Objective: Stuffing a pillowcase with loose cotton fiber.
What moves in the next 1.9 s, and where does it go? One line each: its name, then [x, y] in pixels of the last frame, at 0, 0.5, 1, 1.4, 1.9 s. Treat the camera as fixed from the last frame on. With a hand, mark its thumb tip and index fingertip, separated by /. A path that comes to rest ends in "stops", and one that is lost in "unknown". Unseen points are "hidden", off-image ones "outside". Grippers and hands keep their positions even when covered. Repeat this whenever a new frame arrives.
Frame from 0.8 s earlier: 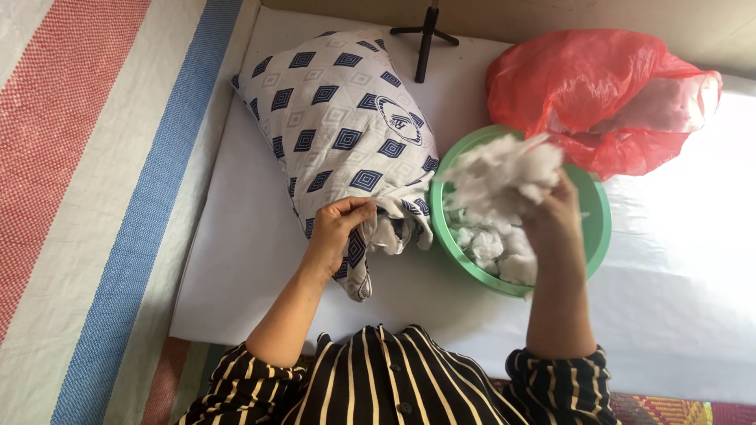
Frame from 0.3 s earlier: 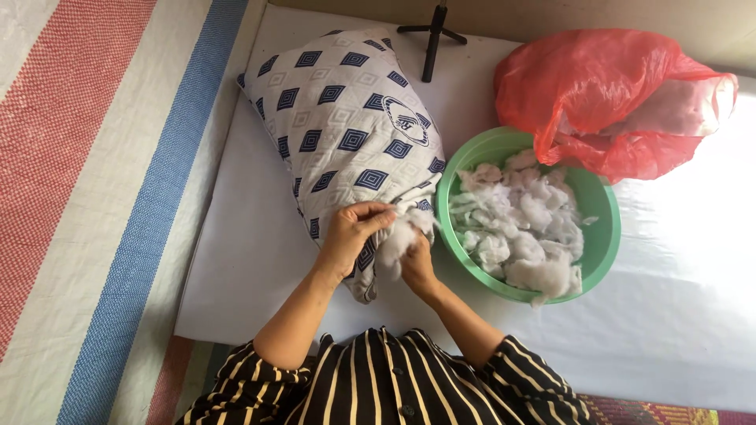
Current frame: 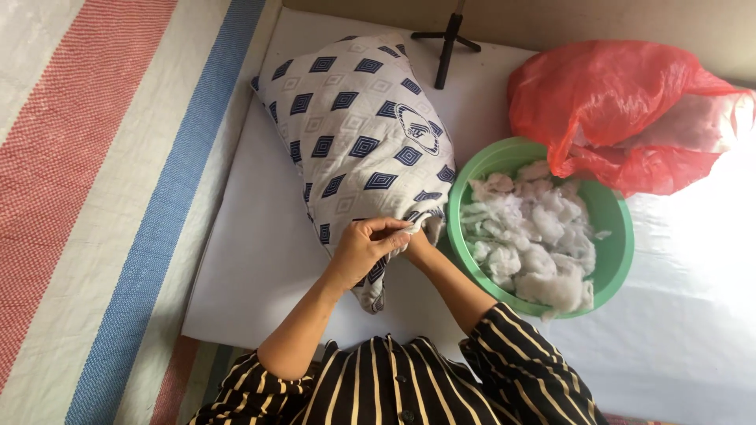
white pillowcase with navy diamond pattern: [360, 151] [366, 163] [370, 165] [381, 165] [381, 173]
left hand: [404, 234]/[407, 225] [375, 238]/[371, 233] [378, 239]/[377, 236] [394, 265]/[395, 265] [394, 252]/[393, 250]
right hand: [389, 222]/[381, 224] [373, 241]/[369, 227] [392, 257]/[389, 244] [414, 259]/[407, 251] [428, 265]/[417, 265]

